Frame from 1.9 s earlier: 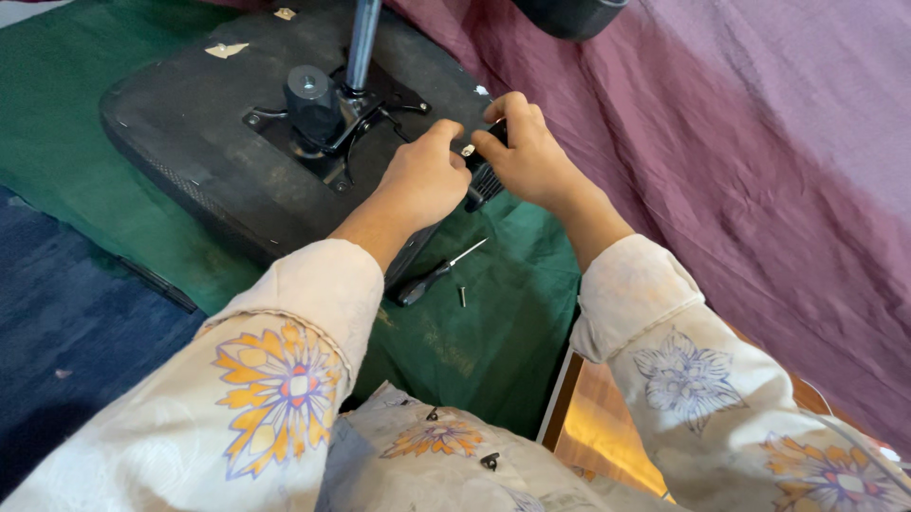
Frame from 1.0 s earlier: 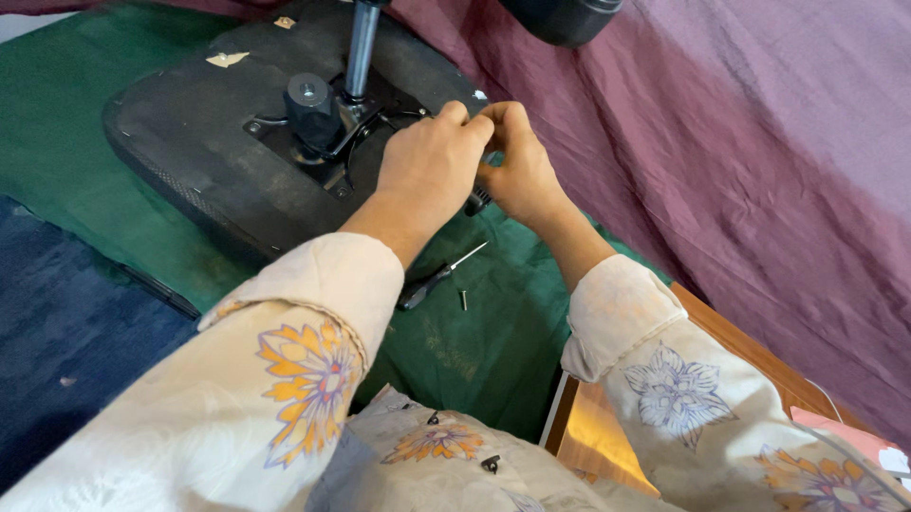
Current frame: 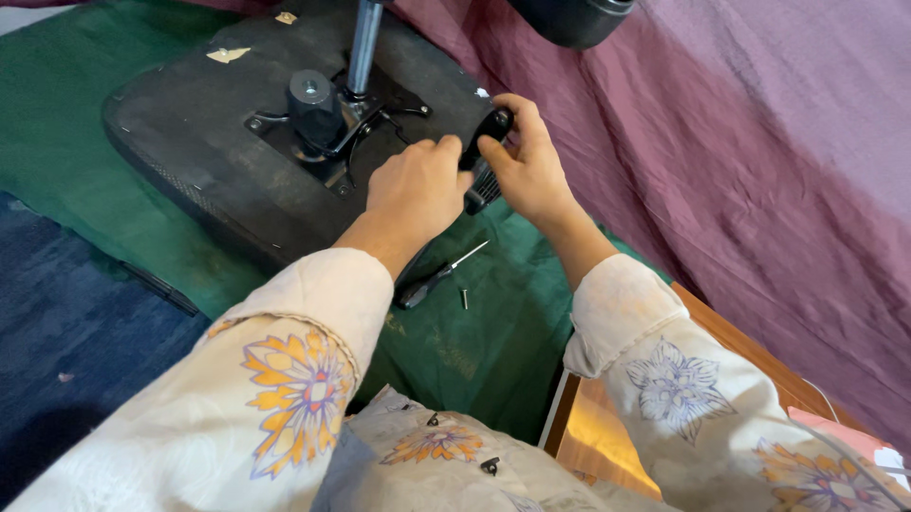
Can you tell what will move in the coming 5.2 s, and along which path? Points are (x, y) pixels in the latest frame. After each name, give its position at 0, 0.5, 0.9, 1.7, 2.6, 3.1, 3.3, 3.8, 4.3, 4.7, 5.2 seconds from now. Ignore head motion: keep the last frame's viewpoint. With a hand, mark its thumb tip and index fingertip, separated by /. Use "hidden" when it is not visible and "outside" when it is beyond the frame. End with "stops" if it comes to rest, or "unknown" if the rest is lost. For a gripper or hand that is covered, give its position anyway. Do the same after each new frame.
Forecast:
large black-handled screwdriver: (480, 145) (484, 152) (480, 155) (463, 177) (377, 237) (376, 244) (373, 243) (412, 257) (416, 255) (418, 254) (416, 248)
left hand: (470, 177)/(449, 161) (444, 211)/(434, 191) (443, 215)/(440, 197) (443, 219)/(437, 197) (400, 235)/(386, 213) (399, 244)/(386, 213) (395, 241)/(383, 210) (423, 250)/(416, 222) (407, 263)/(417, 224) (411, 265)/(417, 226) (406, 255)/(412, 229)
right hand: (481, 143)/(493, 100) (492, 130)/(509, 112) (480, 132)/(506, 114) (483, 172)/(482, 172) (440, 223)/(431, 191) (453, 231)/(457, 224) (474, 243)/(483, 230) (485, 273)/(493, 263) (485, 278)/(491, 269) (488, 280)/(490, 271) (412, 291)/(423, 237)

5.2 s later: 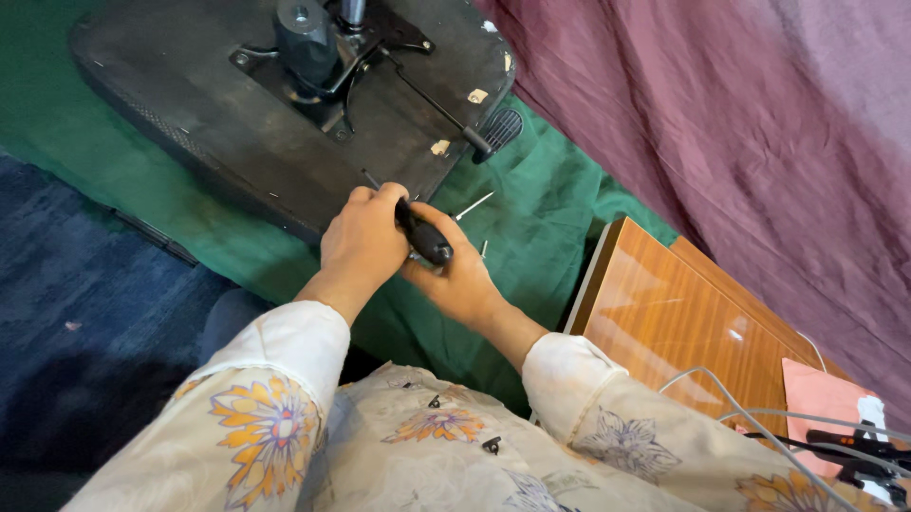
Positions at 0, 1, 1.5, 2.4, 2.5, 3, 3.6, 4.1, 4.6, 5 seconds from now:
black office chair: (333, 54) (333, 54) (302, 34) (317, 72) (316, 83) (303, 92) (225, 114) stops
large black-handled screwdriver: (408, 219) (497, 183) (504, 163) (496, 226) (484, 248) (469, 266) (445, 229) (437, 158) (431, 170) (427, 169)
left hand: (398, 227)/(404, 197) (341, 221)/(305, 250) (335, 216)/(315, 225) (254, 209)/(226, 223) (233, 211)/(200, 224) (212, 231)/(169, 236) (313, 228)/(270, 215) (374, 199)/(375, 179) (371, 211)/(361, 219) (372, 211)/(360, 218)
right hand: (405, 268)/(416, 208) (511, 149)/(504, 163) (511, 121)/(510, 128) (496, 177)/(498, 188) (470, 199)/(478, 209) (445, 221)/(455, 236) (449, 177)/(442, 190) (448, 150)/(469, 115) (435, 168)/(453, 133) (435, 168)/(453, 130)

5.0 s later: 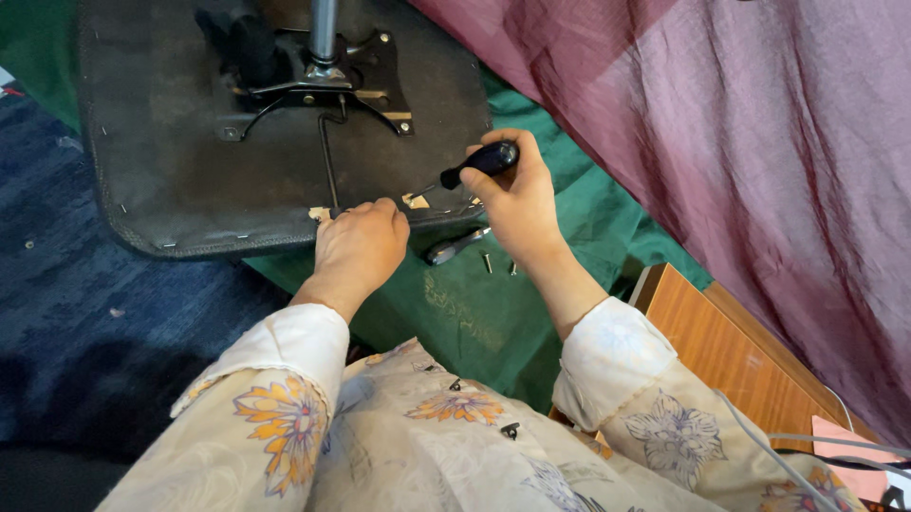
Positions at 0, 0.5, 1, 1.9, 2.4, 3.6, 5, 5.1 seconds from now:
large black-handled screwdriver: (458, 175) (456, 177) (463, 180) (424, 153) (416, 156) (429, 154) (427, 147) (424, 148)
left hand: (399, 215)/(386, 222) (399, 216)/(387, 221) (396, 218)/(384, 221) (433, 177)/(414, 161) (418, 189)/(400, 195) (432, 175)/(426, 153) (437, 169)/(426, 137) (436, 173)/(420, 132)
right hand: (466, 175)/(486, 140) (463, 177)/(481, 143) (473, 180)/(495, 150) (414, 150)/(441, 135) (411, 168)/(417, 136) (416, 156)/(435, 137) (419, 133)/(442, 113) (426, 146)/(428, 121)

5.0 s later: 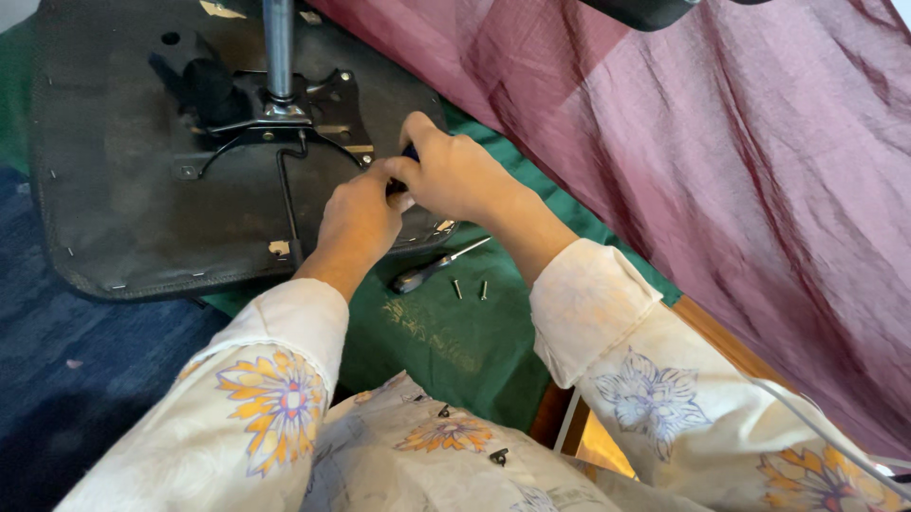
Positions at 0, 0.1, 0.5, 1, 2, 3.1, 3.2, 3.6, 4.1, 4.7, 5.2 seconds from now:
left hand: (411, 195)/(400, 167) (410, 199)/(393, 162) (415, 201)/(403, 174) (417, 203)/(402, 174) (426, 202)/(406, 191) (418, 197)/(399, 177) (413, 194)/(399, 172) (416, 196)/(398, 175) (416, 195)/(403, 167) (415, 194)/(398, 166) (415, 194)/(398, 173)
right hand: (389, 162)/(410, 142) (396, 173)/(397, 151) (397, 172)/(406, 159) (399, 171)/(412, 162) (410, 180)/(417, 159) (394, 164)/(408, 138) (398, 151)/(425, 133) (404, 182)/(392, 156) (398, 171)/(391, 155) (398, 174)/(391, 154) (401, 180)/(386, 161)

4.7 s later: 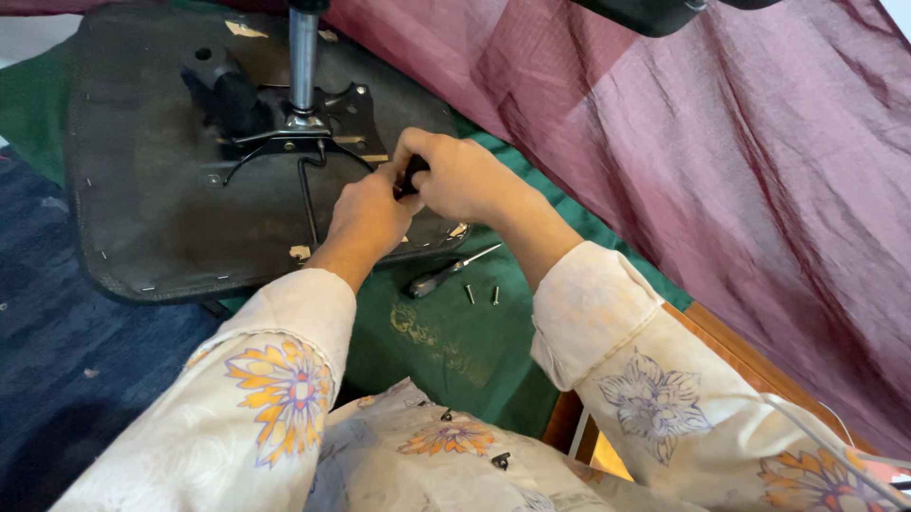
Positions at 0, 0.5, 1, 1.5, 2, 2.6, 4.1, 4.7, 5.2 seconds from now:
left hand: (422, 199)/(405, 171) (422, 199)/(405, 178) (419, 196)/(400, 176) (419, 199)/(400, 177) (425, 192)/(405, 169) (421, 199)/(404, 182) (414, 204)/(398, 186) stops
right hand: (405, 178)/(399, 159) (408, 185)/(394, 166) (402, 172)/(395, 158) (396, 173)/(397, 158) (405, 174)/(399, 157) (403, 184)/(388, 161) (387, 164)/(416, 170) (394, 171)/(426, 175) (414, 193)/(404, 170)

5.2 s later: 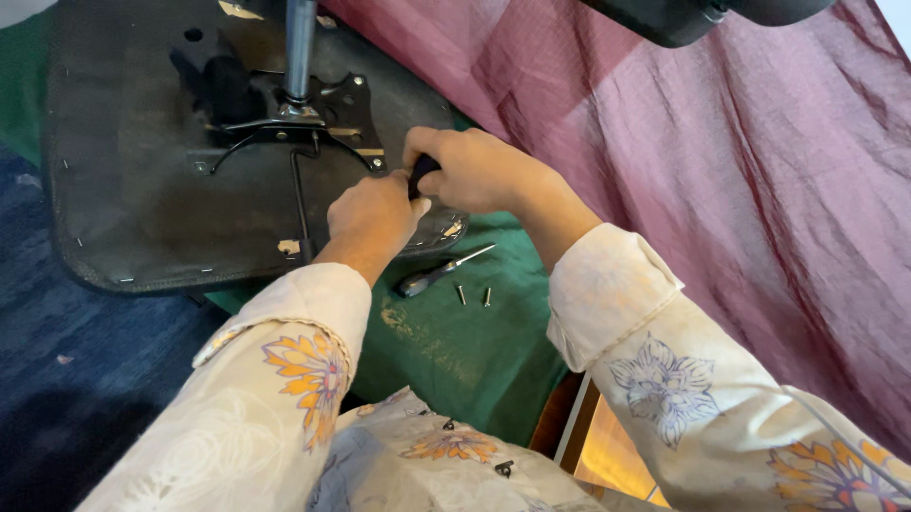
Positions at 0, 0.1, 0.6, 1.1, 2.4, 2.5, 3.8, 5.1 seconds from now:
left hand: (427, 205)/(403, 190) (426, 204)/(402, 189) (424, 201)/(411, 168) (429, 195)/(411, 170) (429, 193)/(412, 177) (432, 190)/(417, 172) (421, 212)/(411, 184) (422, 203)/(406, 151)
right hand: (424, 190)/(414, 167) (415, 187)/(408, 160) (416, 177)/(411, 153) (418, 174)/(411, 158) (416, 165)/(418, 157) (422, 174)/(416, 171) (406, 172)/(416, 155) (414, 143)/(420, 130)

